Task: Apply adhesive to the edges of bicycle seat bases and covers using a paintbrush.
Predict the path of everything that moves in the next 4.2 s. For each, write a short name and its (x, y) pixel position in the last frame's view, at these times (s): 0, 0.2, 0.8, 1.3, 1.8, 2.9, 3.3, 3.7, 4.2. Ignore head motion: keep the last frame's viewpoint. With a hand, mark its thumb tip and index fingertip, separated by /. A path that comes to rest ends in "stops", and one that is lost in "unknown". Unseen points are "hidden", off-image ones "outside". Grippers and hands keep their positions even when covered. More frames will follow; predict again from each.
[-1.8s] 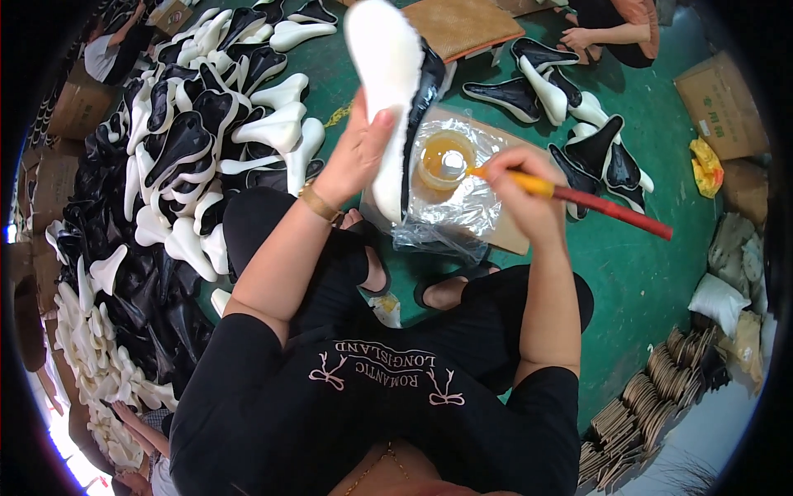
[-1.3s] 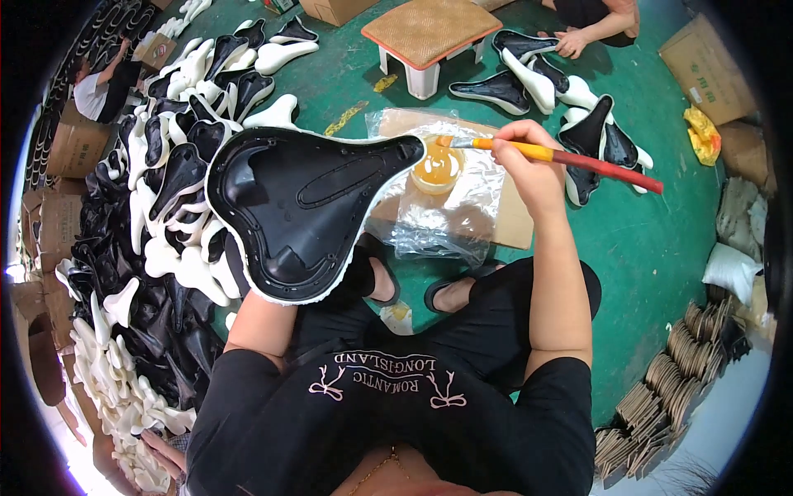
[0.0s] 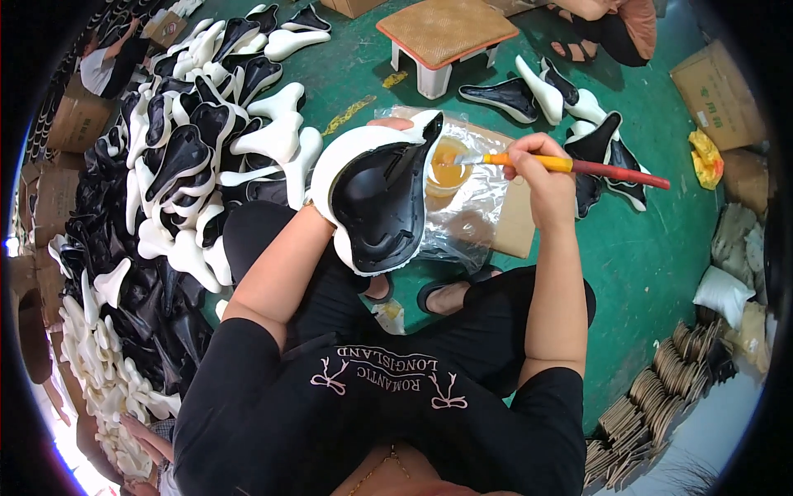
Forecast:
paintbrush with red and yellow handle: (558, 165) (548, 167) (521, 212) (570, 180) (514, 191) (629, 211) (666, 204) (619, 141) (632, 134)
white foam bicycle seat with black base: (375, 196) (382, 197) (376, 148) (350, 132) (397, 137) (386, 118) (551, 71) (538, 66) (538, 66)
white foam bicycle seat with black base: hidden hidden hidden hidden hidden (197, 264) (197, 264) (196, 255) (215, 253)
left hand: (401, 158)/(409, 129) (411, 162)/(422, 130) (385, 107)/(374, 78) (317, 98)/(328, 79) (343, 145)/(352, 108) (346, 134)/(343, 99) (485, 93)/(472, 49) (217, 261)/(214, 264) (229, 259)/(234, 268)
right hand: (506, 153)/(506, 153) (496, 155)/(498, 155) (458, 222)/(461, 217) (539, 160)/(542, 153) (473, 173)/(478, 160) (595, 190)/(599, 184) (663, 193)/(665, 179) (603, 128)/(602, 130) (622, 110)/(615, 96)

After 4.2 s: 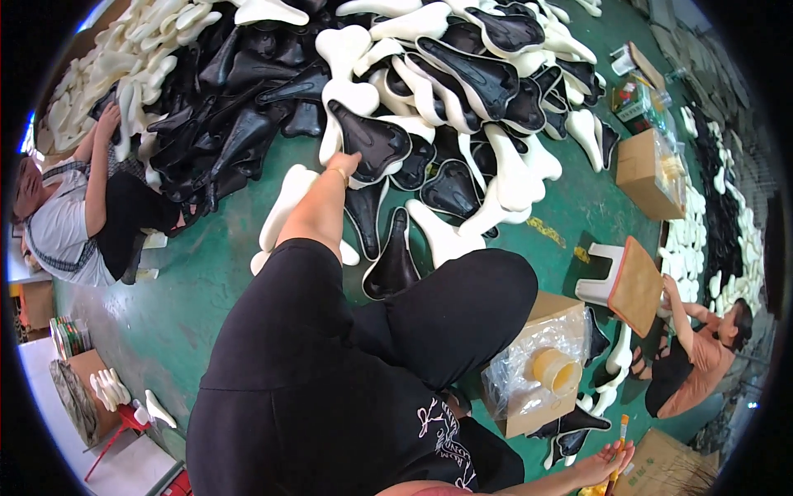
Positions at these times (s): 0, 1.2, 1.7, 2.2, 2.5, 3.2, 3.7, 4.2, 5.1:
paintbrush with red and yellow handle: (616, 465) (579, 451) (567, 412) (579, 443) (580, 447) (569, 416) (581, 442) (580, 439) (578, 449)
white foam bicycle seat with black base: (369, 141) (583, 439) (556, 405) (568, 410) (571, 406) (574, 389) (574, 384) (585, 385) (594, 388)
left hand: (362, 155)/(352, 163) (530, 424)/(545, 397) (539, 370)/(519, 376) (550, 388)/(537, 375) (549, 388)/(547, 363) (530, 376)/(557, 344) (526, 370)/(553, 340) (525, 375)/(571, 343) (545, 390)/(583, 344)
right hand: (626, 456)/(631, 448) (595, 432)/(585, 414) (566, 392)/(570, 387) (573, 420)/(578, 415) (571, 426)/(574, 421) (568, 400)/(571, 395) (580, 416)/(584, 413) (575, 418)/(574, 413) (578, 420)/(583, 419)

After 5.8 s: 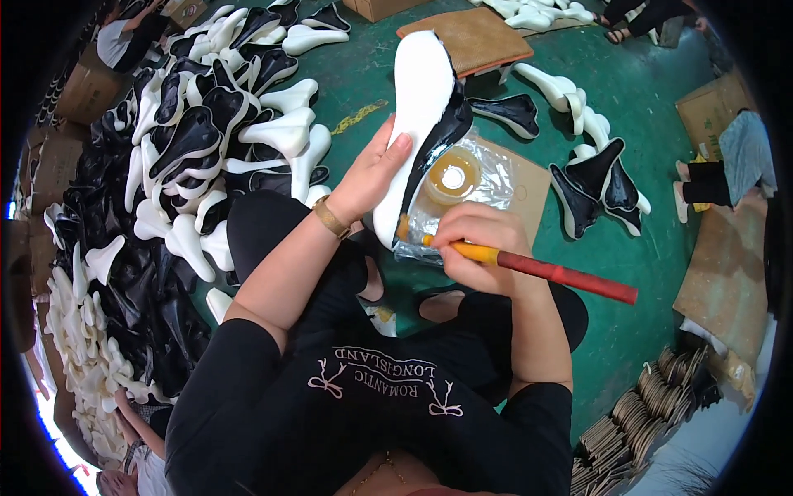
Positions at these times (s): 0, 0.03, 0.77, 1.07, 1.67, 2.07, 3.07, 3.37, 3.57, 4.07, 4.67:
paintbrush with red and yellow handle: (508, 260) (508, 260) (526, 191) (558, 188) (562, 187) (559, 190) (544, 185) (543, 221) (534, 241) (497, 229) (594, 199)
white foam bicycle seat with black base: (421, 130) (419, 132) (316, 164) (322, 158) (361, 223) (381, 224) (387, 197) (387, 190) (381, 175) (360, 154) (370, 110)
left hand: (408, 136)/(409, 110) (408, 136)/(409, 110) (382, 168)/(374, 123) (385, 190)/(382, 159) (405, 199)/(423, 163) (411, 207)/(430, 167) (418, 165)/(430, 135) (417, 159)/(428, 123) (405, 138)/(408, 102) (378, 107)/(370, 77) (331, 136)/(329, 98)
right hand: (456, 238)/(450, 230) (457, 242)/(450, 234) (489, 179)/(489, 173) (509, 171)/(507, 167) (510, 173)/(507, 172) (509, 180)/(503, 179) (506, 180)/(503, 176) (490, 221)/(486, 216) (477, 241)/(472, 234) (461, 234)/(456, 229) (581, 182)/(580, 172)

